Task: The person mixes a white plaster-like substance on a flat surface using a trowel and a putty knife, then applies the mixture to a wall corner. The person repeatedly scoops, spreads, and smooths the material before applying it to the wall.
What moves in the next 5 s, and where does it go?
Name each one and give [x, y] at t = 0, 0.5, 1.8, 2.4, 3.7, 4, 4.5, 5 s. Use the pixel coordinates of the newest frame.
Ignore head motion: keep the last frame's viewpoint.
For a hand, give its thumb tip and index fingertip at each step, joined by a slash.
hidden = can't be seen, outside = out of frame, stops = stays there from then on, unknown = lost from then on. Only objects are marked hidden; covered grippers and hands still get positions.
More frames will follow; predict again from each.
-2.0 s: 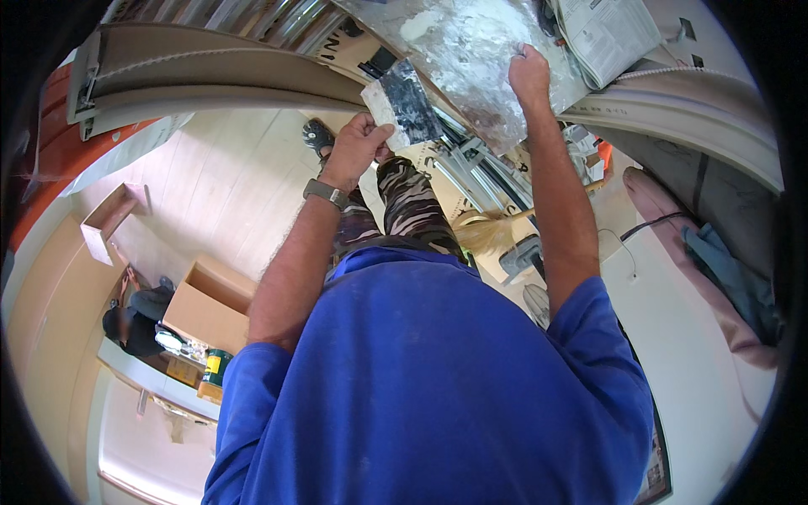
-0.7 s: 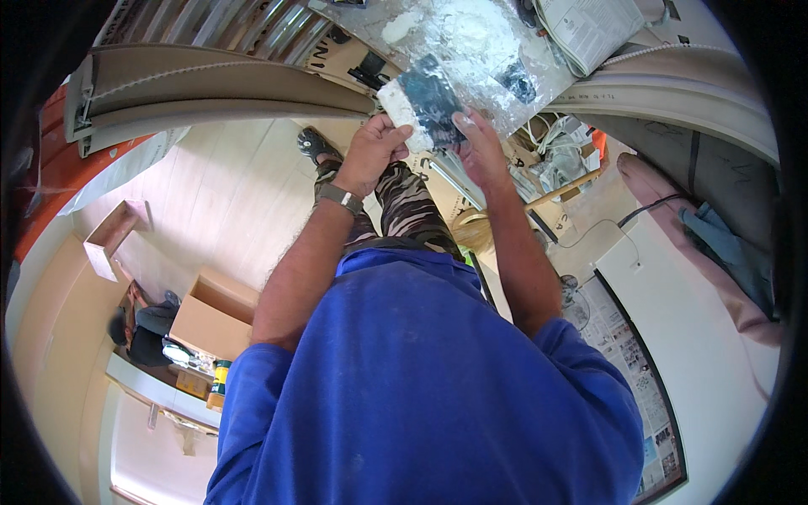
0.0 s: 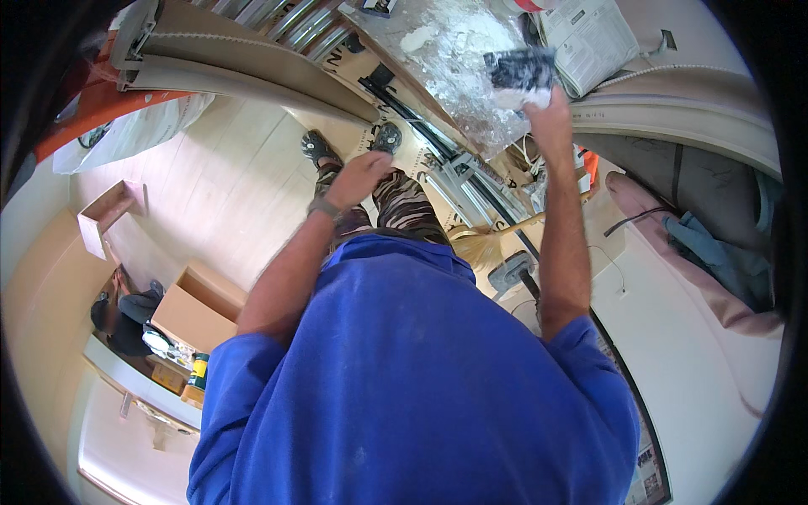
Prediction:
wide scraper with white grip: [520, 76] [495, 30] [504, 85] [511, 65] [474, 58] [458, 53] [460, 88] [482, 66]
left hand: [388, 161]/[390, 164] [293, 251]/[297, 253] stops
right hand: [526, 101]/[535, 93] [506, 45]/[504, 37] [525, 89]/[523, 82] [519, 52]/[525, 49] [487, 54]/[491, 58] [472, 46]/[469, 51] [472, 95]/[472, 85] [490, 59]/[489, 52]

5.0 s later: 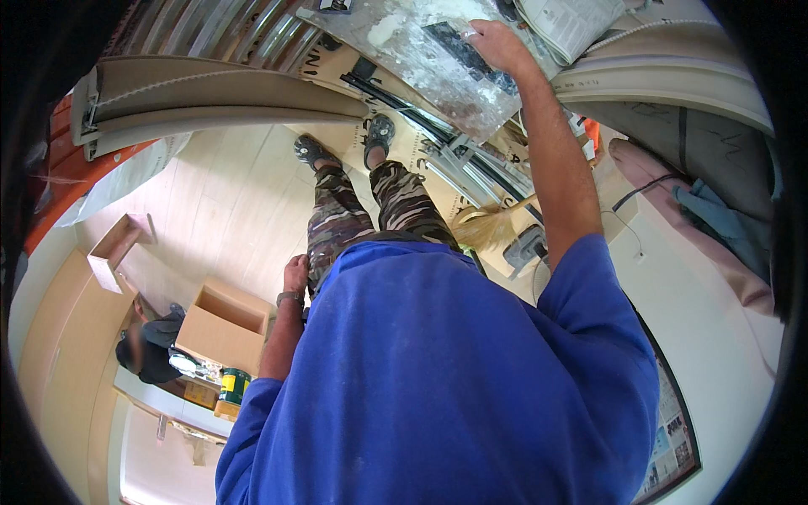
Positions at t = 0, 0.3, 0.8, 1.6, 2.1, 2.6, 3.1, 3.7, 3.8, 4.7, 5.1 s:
wide scraper with white grip: [458, 47] [475, 86] [472, 71] [492, 60] stops
clear plastic bottle with red label: outside outside outside outside outside outside [533, 26] [479, 88] [474, 94] [471, 97] [469, 90]
left hand: [305, 256]/[309, 257] [307, 255]/[311, 256] [304, 256]/[307, 256] [306, 258]/[310, 259] [284, 272]/[289, 269] [301, 271]/[307, 269] [282, 229]/[288, 226] [288, 221]/[295, 218] [289, 228]/[295, 226] [290, 237]/[295, 235] [291, 240]/[296, 237]
right hand: [467, 38]/[465, 30] [498, 78]/[492, 82] [491, 76]/[487, 71] [524, 60]/[543, 57] outside outside [515, 26]/[556, 9] [465, 95]/[492, 63] [465, 95]/[487, 68] [456, 80]/[483, 63] [455, 75]/[483, 62]

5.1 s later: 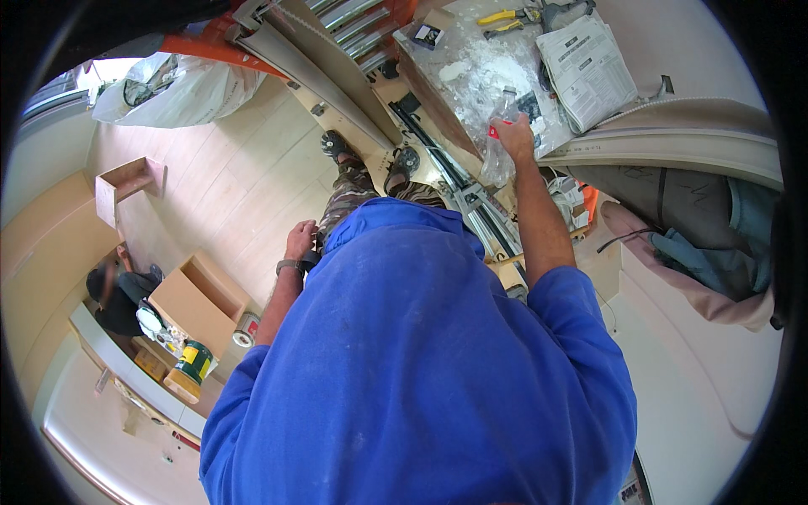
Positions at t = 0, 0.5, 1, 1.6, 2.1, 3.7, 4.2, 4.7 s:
clear plastic bottle with red label: [501, 136] [501, 138] [501, 138] [500, 137] [500, 136] [537, 43] [534, 48] [532, 57]
right hand: [495, 121]/[517, 118] [495, 122]/[517, 119] [495, 123]/[517, 120] [493, 120]/[515, 121] [493, 121]/[515, 120] [520, 47]/[556, 44] [526, 51]/[558, 40] [527, 53]/[560, 42]

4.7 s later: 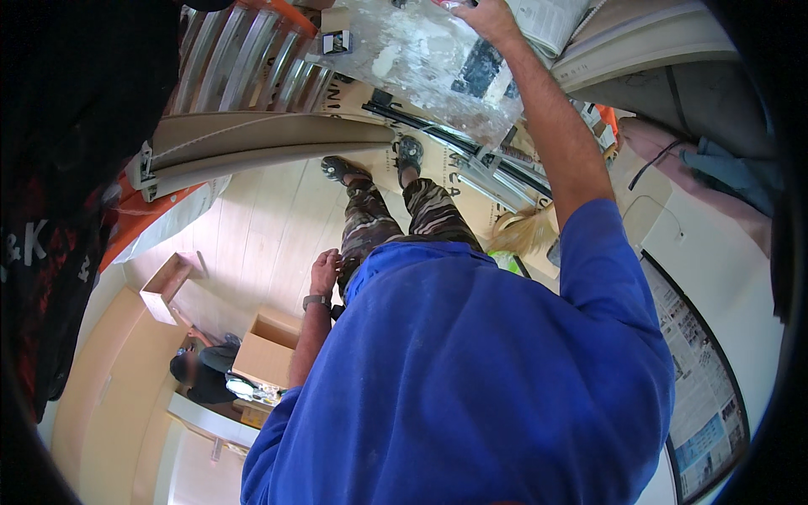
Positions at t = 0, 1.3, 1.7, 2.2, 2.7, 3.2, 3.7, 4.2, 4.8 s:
wide scraper with white grip: [484, 72] [463, 133] [466, 103] [467, 85] [466, 73] [459, 71] [456, 55] [452, 53] [464, 71]
left hand: [335, 252]/[338, 251] [443, 163]/[447, 166] [383, 177]/[387, 177] [321, 254]/[324, 254] [326, 244]/[330, 243] stops
right hand: [441, 2]/outside [481, 129]/[473, 120] [484, 106]/[484, 100] [481, 80]/[481, 76] [465, 67]/[474, 62] [463, 65]/[470, 59] [462, 58]/[460, 47] [458, 55]/[454, 43] [471, 67]/[472, 58]

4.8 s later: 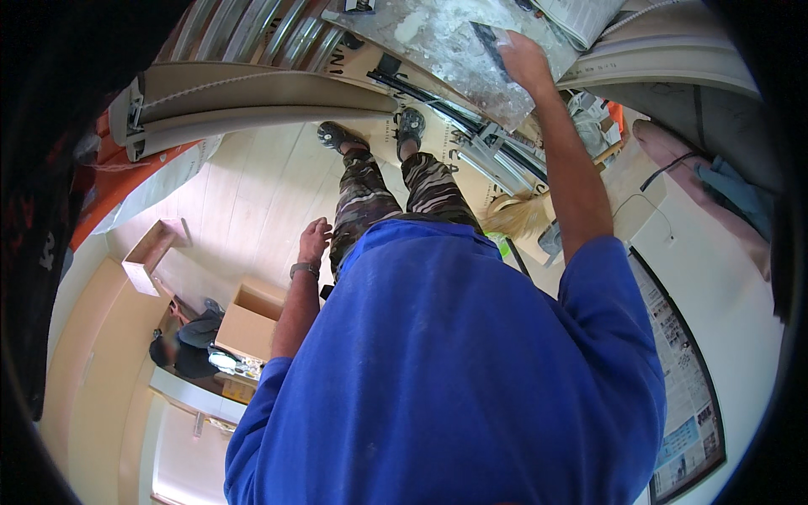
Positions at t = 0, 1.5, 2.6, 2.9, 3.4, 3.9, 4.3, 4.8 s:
wide scraper with white grip: [494, 49] [493, 50] [487, 31] [482, 37] [474, 53] [478, 40] [484, 37] [489, 41]
left hand: [323, 220]/[327, 219] [324, 221]/[327, 221] [330, 214]/[332, 213] [355, 153]/[350, 146] [391, 117]/[387, 111] [359, 181]/[354, 180] [374, 158]/[370, 153] outside
right hand: [500, 46]/[500, 38] [495, 42]/[499, 35] [490, 37]/[491, 27] [490, 43]/[489, 35] [482, 43]/[483, 42] [486, 45]/[485, 38] [489, 43]/[486, 32] [506, 50]/[497, 36]

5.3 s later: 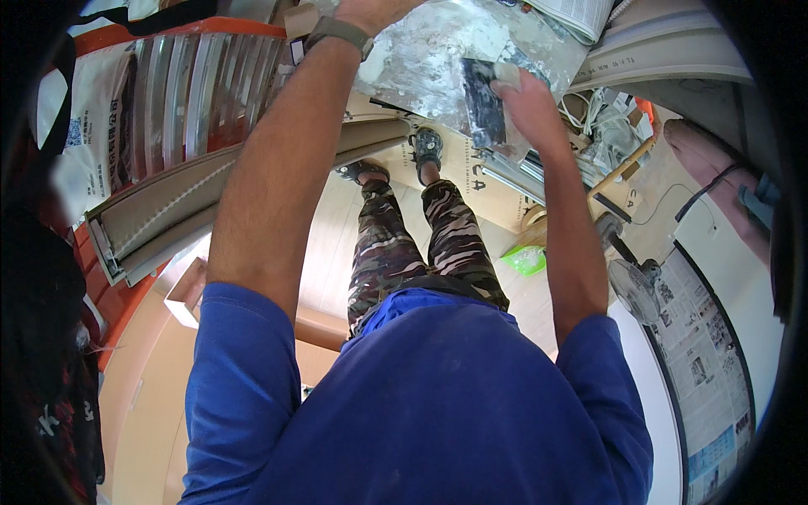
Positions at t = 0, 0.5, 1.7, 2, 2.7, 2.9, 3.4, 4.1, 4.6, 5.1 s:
wide scraper with white grip: [489, 101] [470, 75] [475, 73] [480, 77] [473, 74] [471, 60] [462, 58] stops
clear plastic bottle with red label: hidden hidden [373, 104] [388, 92] stops
left hand: outside outside [392, 128]/[361, 95] [403, 120]/[377, 89] [410, 108]/[384, 82] [410, 106]/[383, 80] [412, 109]/[387, 83] [414, 106]/[383, 83] [412, 107]/[383, 87] [413, 108]/[381, 90]
right hand: [498, 86]/[501, 75] [481, 63]/[482, 57] [475, 57]/[480, 45] [485, 67]/[488, 55] [478, 65]/[483, 55] [476, 61]/[477, 46] [468, 70]/[469, 53] stops

